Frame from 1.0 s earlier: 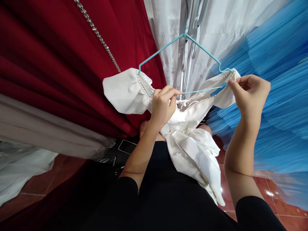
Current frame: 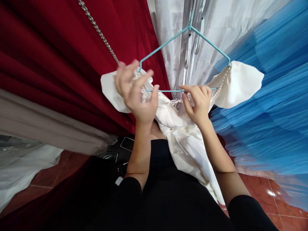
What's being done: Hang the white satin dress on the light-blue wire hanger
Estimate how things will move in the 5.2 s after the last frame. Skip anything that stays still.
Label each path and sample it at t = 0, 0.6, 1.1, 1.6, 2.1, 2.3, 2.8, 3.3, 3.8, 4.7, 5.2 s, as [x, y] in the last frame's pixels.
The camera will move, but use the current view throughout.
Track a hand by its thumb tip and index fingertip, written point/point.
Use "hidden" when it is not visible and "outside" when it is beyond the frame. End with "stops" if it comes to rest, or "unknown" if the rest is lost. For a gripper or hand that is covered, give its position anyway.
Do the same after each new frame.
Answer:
white satin dress: [180, 128] [181, 130] [190, 133] [194, 133] [193, 138] [192, 136] [184, 134] [187, 133] [188, 128] [186, 130] [181, 128]
light-blue wire hanger: [187, 63] [186, 63] [188, 64] [187, 64] [191, 63] [194, 63] [192, 63] [193, 63] [188, 63] [191, 64] [188, 64]
left hand: [157, 84]/[155, 74] [137, 94]/[138, 94] [175, 100]/[183, 92] [173, 98]/[180, 94] [177, 100]/[185, 92] [173, 104]/[178, 96] [115, 76]/[106, 77] [183, 92]/[191, 94] [177, 95]/[188, 97] [166, 90]/[173, 86] [106, 79]/[101, 80]
right hand: [184, 94]/[178, 88] [183, 91]/[179, 91] [204, 89]/[205, 78] [266, 70]/[264, 67] [202, 95]/[197, 91] [202, 94]/[196, 92] [200, 92]/[197, 94] [200, 94]/[197, 95] [257, 87]/[262, 84] [191, 97]/[186, 99] [189, 93]/[185, 95]

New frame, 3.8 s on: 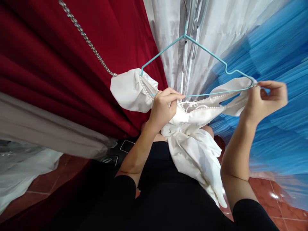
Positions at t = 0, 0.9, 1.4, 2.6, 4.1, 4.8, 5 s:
white satin dress: [187, 130] [185, 131] [180, 129] [194, 134] [186, 134] [189, 129] [188, 130]
light-blue wire hanger: [185, 67] [188, 67] [185, 67] [184, 66] [192, 67] [186, 68] [186, 66]
left hand: [175, 97]/[186, 99] [165, 93]/[171, 88] [106, 82]/[102, 83] [174, 98]/[182, 95] [179, 91]/[188, 89] [178, 99]/[189, 97] [177, 98]/[188, 96]
right hand: [252, 88]/[256, 86] [189, 98]/[184, 101] [187, 95]/[183, 97] [250, 77]/[248, 80] [201, 97]/[196, 95] [268, 74]/[292, 59] [244, 62]/[261, 40]

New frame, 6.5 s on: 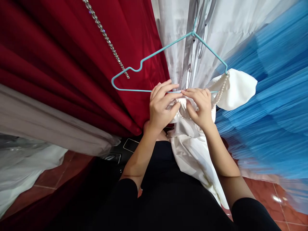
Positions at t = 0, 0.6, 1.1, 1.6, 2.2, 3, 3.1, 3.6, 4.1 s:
white satin dress: [193, 135] [198, 135] [196, 135] [193, 138] [186, 134] [191, 133] [191, 130] [194, 133] [186, 131]
light-blue wire hanger: [188, 65] [189, 65] [192, 65] [196, 67] [196, 66] [195, 67] [194, 65] stops
left hand: [178, 100]/[182, 97] [176, 95]/[185, 95] [177, 96]/[186, 95] [172, 107]/[175, 105] [133, 69]/[128, 58] [185, 97]/[193, 96] [183, 98]/[192, 95] [182, 96]/[192, 91] [154, 81]/[152, 68]
right hand: [188, 101]/[181, 93] [248, 73]/[250, 68] [243, 102]/[245, 100] [203, 98]/[198, 95] [204, 99]/[198, 96] [242, 98]/[246, 94] [262, 92]/[271, 90] [205, 85]/[208, 79] [189, 98]/[182, 94]

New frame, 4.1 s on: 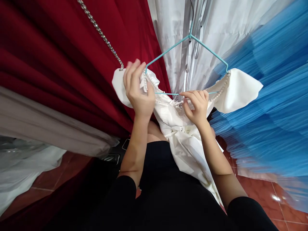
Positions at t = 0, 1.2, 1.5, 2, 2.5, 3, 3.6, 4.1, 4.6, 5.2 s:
white satin dress: [183, 130] [192, 133] [195, 134] [193, 140] [187, 140] [183, 136] [185, 137] [185, 136] [188, 134] [190, 130]
light-blue wire hanger: [188, 67] [188, 65] [190, 65] [192, 66] [195, 67] [193, 67] [192, 68] [192, 68] [190, 66] [188, 66]
left hand: [151, 81]/[149, 69] [174, 100]/[180, 93] [174, 99]/[183, 92] [177, 101]/[186, 89] [152, 110]/[150, 100] [128, 75]/[128, 65] [129, 81]/[135, 74] [164, 83]/[168, 70] [178, 96]/[186, 90] [176, 98]/[185, 88]
right hand: [186, 98]/[179, 95] [225, 80]/[228, 67] [266, 74]/[260, 71] [202, 100]/[197, 92] [203, 96]/[196, 97] [204, 98]/[197, 100] [202, 101]/[196, 104] [201, 99]/[195, 102] [225, 101]/[225, 98] [235, 73]/[234, 67]

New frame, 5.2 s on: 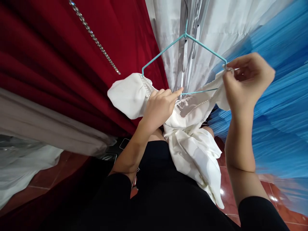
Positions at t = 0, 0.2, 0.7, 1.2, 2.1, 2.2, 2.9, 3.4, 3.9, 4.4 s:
white satin dress: [187, 130] [184, 131] [177, 130] [177, 128] [189, 134] [190, 134] [187, 138] [178, 135] stops
left hand: [173, 98]/[182, 89] [174, 99]/[182, 87] [144, 82]/[147, 70] [119, 95]/[116, 94] [168, 95]/[173, 94] [167, 94]/[173, 94] [169, 102]/[171, 98] [116, 80]/[107, 71] [126, 72]/[126, 68] [108, 71]/[111, 62]
right hand: [232, 74]/[231, 67] [207, 86]/[204, 81] [185, 99]/[183, 94] [186, 94]/[185, 94] [234, 71]/[231, 67] [248, 71]/[245, 68] [196, 96]/[192, 93] [195, 93]/[192, 95] stops

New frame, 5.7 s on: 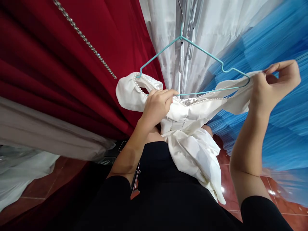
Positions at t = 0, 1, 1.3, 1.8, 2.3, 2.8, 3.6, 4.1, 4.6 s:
white satin dress: [187, 130] [183, 131] [184, 130] [178, 129] [181, 130] [186, 132] [188, 133] [187, 136] [186, 138]
light-blue wire hanger: [182, 67] [182, 66] [183, 66] [185, 67] [179, 67] [182, 66] [177, 66] [182, 65] [189, 68]
left hand: [168, 96]/[178, 97] [169, 95]/[177, 96] [172, 94]/[178, 95] [135, 77]/[130, 66] [129, 96]/[127, 95] [167, 96]/[174, 94] [162, 96]/[167, 97] [169, 97]/[174, 96] [156, 110]/[154, 107]
right hand: [255, 79]/[265, 76] [214, 70]/[216, 67] [185, 97]/[181, 91] [181, 99]/[174, 94] [181, 99]/[171, 93] [202, 88]/[202, 76] [239, 67]/[240, 70] [205, 103]/[205, 101] [185, 104]/[187, 105]

